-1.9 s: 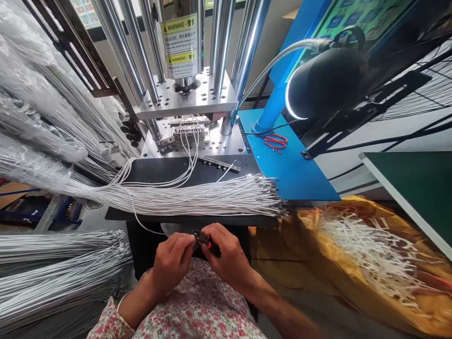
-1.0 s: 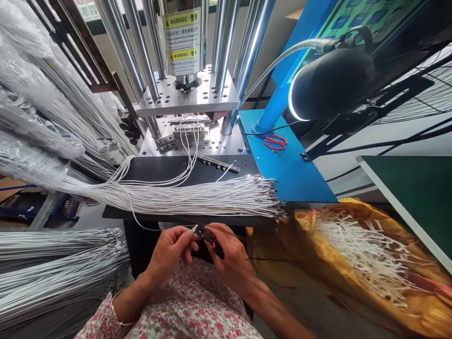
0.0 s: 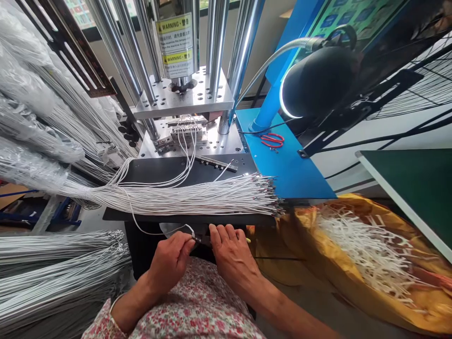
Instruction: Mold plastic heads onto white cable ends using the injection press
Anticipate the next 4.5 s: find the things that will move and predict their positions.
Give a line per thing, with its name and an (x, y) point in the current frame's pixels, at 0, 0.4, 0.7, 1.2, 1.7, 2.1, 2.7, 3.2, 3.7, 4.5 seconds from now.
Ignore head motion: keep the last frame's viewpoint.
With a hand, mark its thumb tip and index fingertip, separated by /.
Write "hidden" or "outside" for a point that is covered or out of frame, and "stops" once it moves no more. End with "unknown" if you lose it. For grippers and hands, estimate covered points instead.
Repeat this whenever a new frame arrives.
black-handled cutting pliers: (205, 241) (204, 243) (209, 253) (207, 242) (205, 245) (210, 254) (210, 254) (219, 266) (214, 261) (218, 258)
single white cable: (148, 234) (145, 236) (145, 237) (146, 234) (145, 235) (146, 233) (148, 232) (153, 229) (152, 231) (157, 227)
left hand: (191, 243)/(195, 247) (193, 239)/(194, 246) (194, 237)/(195, 247) (196, 234)/(195, 242) (195, 242)/(192, 251) (197, 241)/(194, 252) (202, 242)/(197, 254) (201, 250)/(197, 271) (201, 243)/(198, 267) (209, 242)/(203, 264)
right hand: (221, 244)/(209, 227) (210, 251)/(208, 253) (207, 263)/(205, 266) (212, 248)/(208, 244) (213, 251)/(210, 254) (210, 266)/(215, 270) (211, 263)/(211, 267) (223, 284)/(225, 293) (210, 275)/(216, 280) (211, 266)/(210, 275)

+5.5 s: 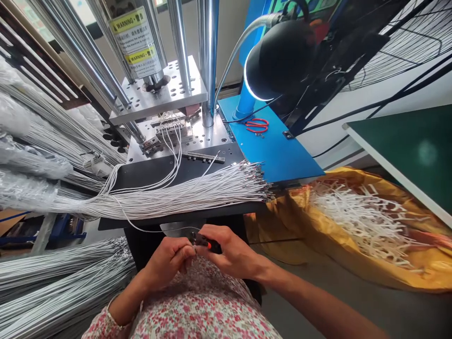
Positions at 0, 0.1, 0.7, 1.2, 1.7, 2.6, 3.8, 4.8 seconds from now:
black-handled cutting pliers: (207, 243) (206, 245) (202, 238) (200, 242) (203, 239) (207, 247) (218, 266) (218, 275)
single white cable: (145, 231) (145, 231) (144, 230) (145, 231) (141, 231) (143, 241) (151, 237) (153, 233)
left hand: (195, 245)/(191, 264) (194, 247)/(188, 264) (188, 243)/(190, 250) (190, 248)/(192, 255) (191, 236)/(191, 246) (197, 242)/(197, 252) (204, 251)/(202, 273) (198, 264)/(198, 286)
right hand: (199, 248)/(204, 251) (200, 250)/(205, 252) (198, 241)/(200, 244) (197, 243)/(198, 246) (202, 239)/(199, 237) (215, 250)/(214, 254) (214, 285)/(223, 288) (223, 295)/(227, 299)

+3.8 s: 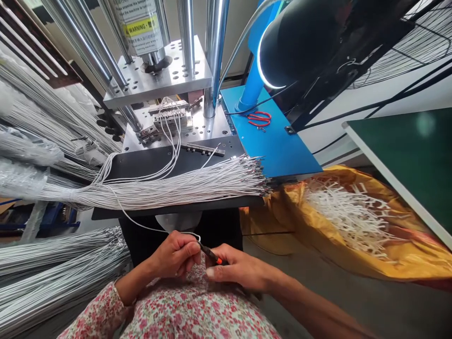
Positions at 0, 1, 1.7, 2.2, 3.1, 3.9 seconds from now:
black-handled cutting pliers: (214, 257) (213, 265) (200, 239) (213, 226) (226, 209) (226, 160)
single white cable: (147, 228) (148, 224) (139, 226) (145, 229) (144, 237) hidden
left hand: (200, 243)/(197, 263) (194, 255)/(193, 276) (184, 240)/(186, 262) (193, 232)/(198, 223) (201, 231)/(197, 248) (166, 125)/(165, 132)
right hand: (209, 275)/(218, 278) (218, 284)/(220, 288) (195, 246)/(197, 246) (199, 221)/(199, 225) (216, 207)/(209, 217) (220, 159)/(226, 164)

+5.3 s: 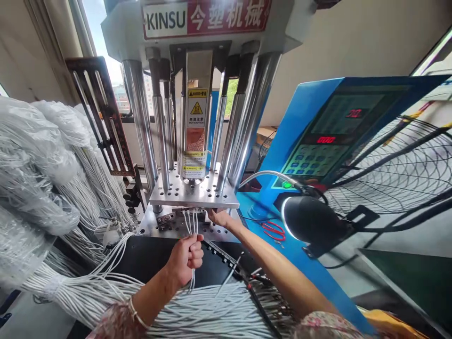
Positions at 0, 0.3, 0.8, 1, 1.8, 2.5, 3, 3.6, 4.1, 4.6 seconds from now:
bunch of white cables with molded heads: (192, 250) (217, 328) outside (194, 337) (188, 323) (165, 318) (143, 278) (125, 246) (122, 252) (122, 252)
single white cable: hidden hidden hidden hidden hidden (211, 321) (239, 314) (248, 321) outside (234, 328)
metal fixture bar: hidden (183, 222) (216, 235) (218, 240) (225, 239) stops
left hand: (199, 233)/(203, 238) (221, 324)/outside outside outside (199, 330)/(204, 337) (183, 298)/(185, 299) unknown

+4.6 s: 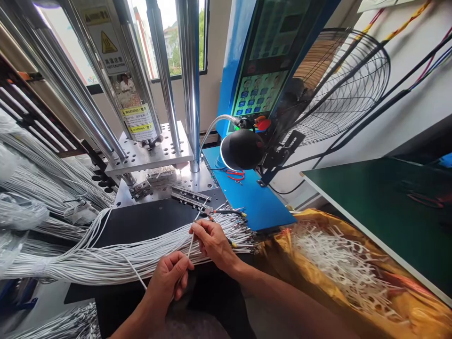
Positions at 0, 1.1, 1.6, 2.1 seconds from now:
left hand: (189, 255)/(191, 269) (125, 196)/(122, 193) (138, 228)/(139, 220) (178, 222)/(179, 220)
right hand: (192, 223)/(192, 234) (158, 165)/(159, 166) (161, 176)/(161, 181) (313, 253)/(309, 247)

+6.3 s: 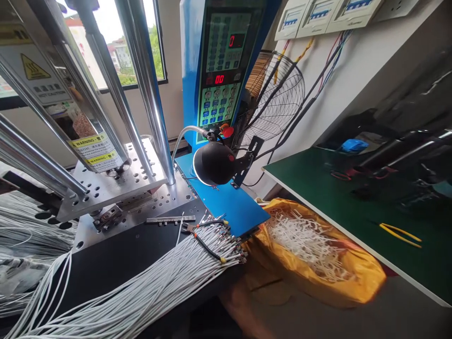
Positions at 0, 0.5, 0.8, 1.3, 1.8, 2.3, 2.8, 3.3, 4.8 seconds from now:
black-handled cutting pliers: (205, 235) (205, 235) (205, 235) (207, 235) (220, 199) stops
metal fixture bar: (170, 220) (170, 220) (170, 220) (170, 220) (170, 220) (170, 220) (170, 220) (168, 230) (154, 266)
small bunch of white cables with bare connectors: hidden hidden hidden hidden (176, 243) (197, 258) (175, 333) outside (146, 335)

